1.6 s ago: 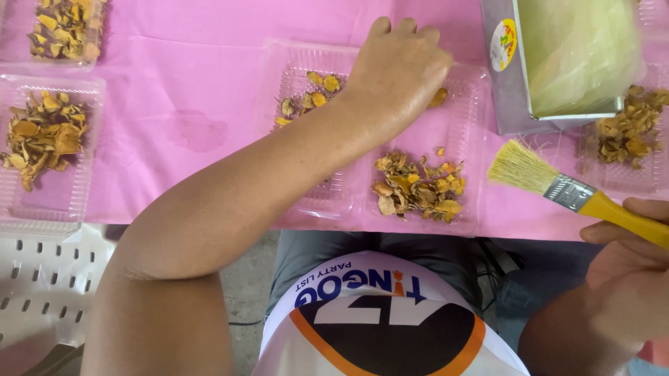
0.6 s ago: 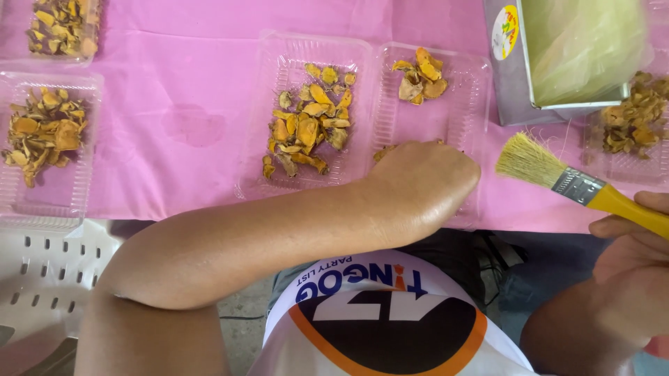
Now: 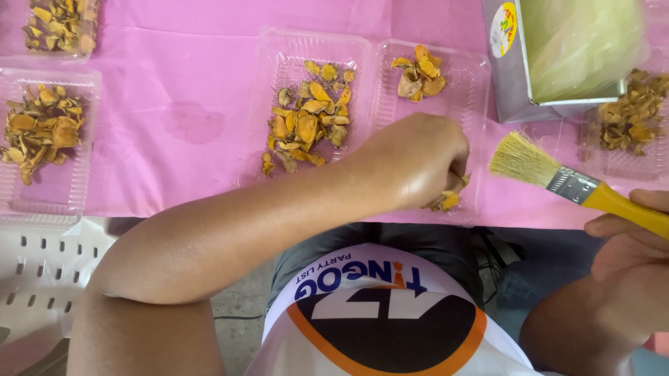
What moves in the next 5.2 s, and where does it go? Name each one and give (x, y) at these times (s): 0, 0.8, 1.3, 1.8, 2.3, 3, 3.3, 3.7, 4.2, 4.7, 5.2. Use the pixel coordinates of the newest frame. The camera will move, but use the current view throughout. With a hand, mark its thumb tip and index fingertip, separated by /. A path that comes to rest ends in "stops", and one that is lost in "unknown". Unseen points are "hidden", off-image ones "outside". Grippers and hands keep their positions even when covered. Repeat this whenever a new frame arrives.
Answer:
yellow-handled paintbrush: (603, 197) (575, 191) (588, 192) (598, 198) (602, 199) (540, 210) (557, 199) (580, 187) (583, 193) (587, 192) (545, 191)
dried turmeric slice: hidden (470, 134) (457, 78) hidden hidden hidden hidden hidden hidden hidden hidden
left hand: (445, 183)/(449, 191) (468, 141)/(469, 149) (432, 83)/(433, 92) (430, 104)/(432, 110) (415, 182)/(428, 193) (459, 138)/(446, 158) (459, 139)/(454, 153) (403, 61)/(413, 66) (421, 194)/(422, 210) (430, 173)/(428, 186) (447, 128)/(447, 139)
right hand: outside/(641, 197) outside/(638, 189) outside/(634, 191) outside/(631, 200) outside/(639, 197) (651, 243)/(612, 229) outside/(624, 207) outside/(643, 197) (666, 228)/(619, 194) outside/(622, 199) (662, 209)/(621, 200)

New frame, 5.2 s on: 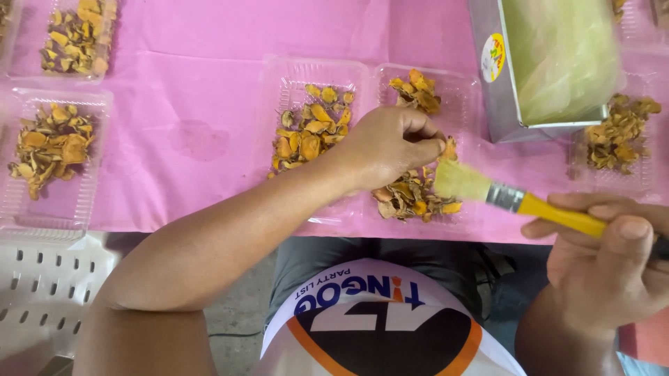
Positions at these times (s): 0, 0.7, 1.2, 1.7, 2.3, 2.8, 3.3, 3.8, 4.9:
yellow-handled paintbrush: (535, 206) (560, 202) (561, 206) (558, 208) (524, 220) (533, 194) (542, 191) (521, 172) (535, 177)
open clear plastic clamshell tray of dried slices: (371, 144) (371, 144) (371, 144) (371, 144) (371, 144) (371, 144) (371, 144) (372, 140) (356, 115)
dried turmeric slice: hidden hidden hidden hidden (440, 148) (435, 161) hidden hidden hidden
left hand: (441, 146)/(441, 156) (387, 84)/(396, 90) (387, 195)/(385, 206) (396, 177)/(394, 188) (428, 162)/(431, 160) (423, 150)/(423, 154) (392, 97)/(394, 98) (287, 108)/(313, 60) (374, 192)/(370, 192)
right hand: (645, 224)/(607, 215) (657, 231)/(626, 220) (654, 236)/(618, 221) (657, 236)/(617, 230) (617, 251)/(607, 243) (639, 190)/(601, 188) (620, 200)/(590, 196) (573, 183)/(564, 181) (610, 200)/(589, 194)

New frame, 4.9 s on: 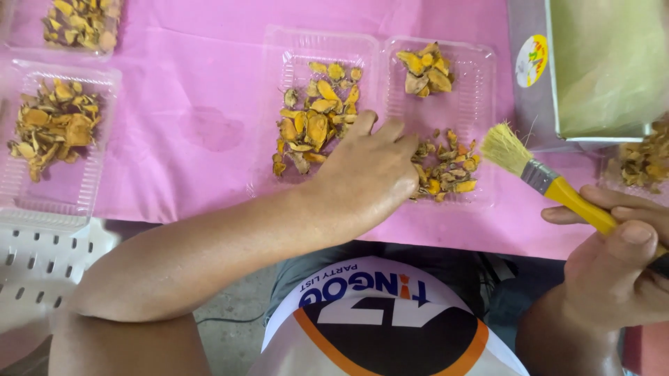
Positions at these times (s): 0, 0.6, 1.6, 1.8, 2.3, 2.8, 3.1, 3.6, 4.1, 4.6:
yellow-handled paintbrush: (565, 192) (553, 185) (572, 193) (573, 195) (559, 162) (560, 171) (562, 175) (547, 184) (574, 185) (569, 186)
left hand: (390, 194)/(386, 195) (451, 130)/(455, 137) (452, 58)/(447, 67) (435, 76)/(438, 86) (390, 187)/(396, 196) (392, 178)/(402, 190) (433, 156)/(427, 170) (445, 140)/(447, 139) (419, 65)/(412, 70) (386, 169)/(397, 180)
right hand: (648, 225)/(621, 215) (619, 232)/(598, 204) outside/(632, 205) outside/(629, 205) (620, 175)/(595, 168) (630, 193)/(610, 185) (645, 200)/(622, 189) (640, 229)/(611, 196) (659, 228)/(631, 209) (656, 232)/(628, 208)

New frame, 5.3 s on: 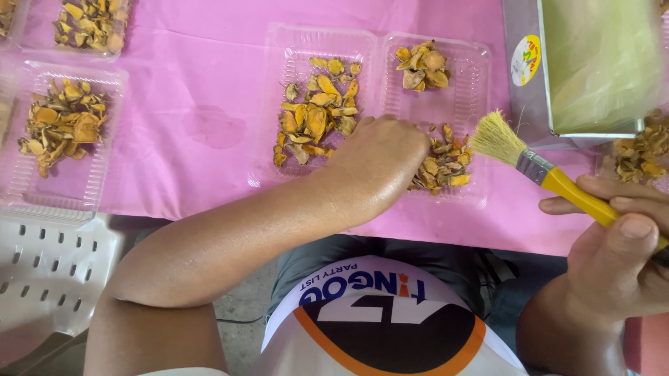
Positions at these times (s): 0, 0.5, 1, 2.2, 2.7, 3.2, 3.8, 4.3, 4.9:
yellow-handled paintbrush: (560, 183) (564, 190) (563, 175) (576, 191) (563, 190) (535, 196) (576, 199) stops
dried turmeric slice: hidden (446, 135) (442, 80) hidden hidden hidden hidden hidden hidden
dried turmeric slice: hidden hidden hidden hidden (451, 138) (449, 129) (469, 76) stops
left hand: (377, 157)/(389, 172) (442, 139)/(451, 80) (427, 75)/(457, 51) (386, 150)/(398, 153) (440, 147)/(441, 157) (449, 112)/(450, 119) (421, 103)/(421, 117) (403, 153)/(403, 164) (420, 142)/(468, 120)
right hand: (647, 221)/(619, 203) (643, 242)/(624, 217) (661, 183)/(622, 179) outside/(640, 199) (654, 227)/(620, 208) (626, 204)/(595, 200) outside/(640, 203) outside/(629, 203) outside/(639, 208)

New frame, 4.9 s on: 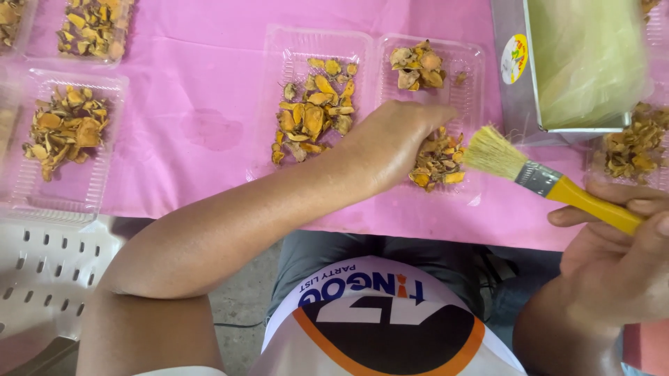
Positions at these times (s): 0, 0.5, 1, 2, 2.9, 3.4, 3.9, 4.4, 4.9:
yellow-handled paintbrush: (568, 191) (557, 177) (580, 190) (590, 191) (552, 190) (550, 181) (565, 193) stops
left hand: (414, 141)/(460, 118) (436, 132)/(472, 85) (436, 59)/(444, 64) (416, 173)/(431, 188) (436, 148)/(465, 139) (436, 145)/(479, 62) (394, 43)/(402, 60) (389, 159)/(382, 177) (371, 155)/(386, 171)
right hand: (664, 218)/(630, 201) (656, 184)/(615, 180) outside/(636, 199) outside/(640, 195) (648, 220)/(617, 204) (648, 187)/(605, 184) (666, 213)/(629, 198) (659, 217)/(631, 203) (662, 214)/(626, 204)

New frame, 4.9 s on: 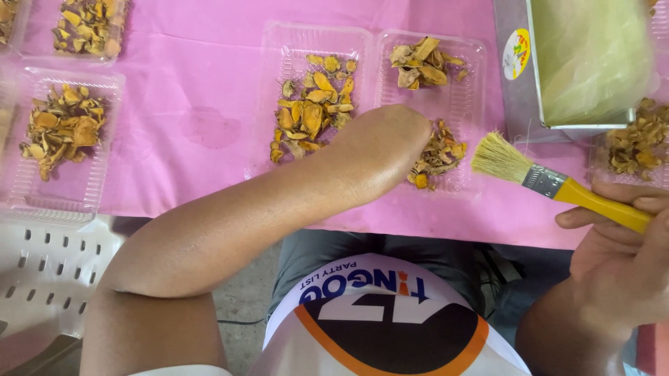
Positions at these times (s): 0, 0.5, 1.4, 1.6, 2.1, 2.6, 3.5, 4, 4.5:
yellow-handled paintbrush: (574, 192) (542, 186) (573, 193) (579, 193) (590, 193) (590, 192) (527, 193) (540, 183) (581, 186)
dried turmeric slice: hidden (432, 137) (468, 68) hidden hidden hidden hidden hidden hidden
dried turmeric slice: hidden hidden hidden hidden hidden hidden (447, 138) (451, 122) (479, 47)
left hand: (376, 151)/(391, 167) (405, 153)/(411, 170) (405, 65)/(435, 64) (416, 56)/(444, 67) (444, 150)/(442, 164) (404, 149)/(422, 167) (431, 136)/(441, 159) (447, 127)/(448, 136) (458, 51)/(461, 79)
right hand: outside/(635, 200) (615, 216)/(600, 203) outside/(639, 200) outside/(641, 201) outside/(632, 195) outside/(633, 197) (620, 199)/(596, 195) (631, 194)/(607, 186) outside/(645, 198)

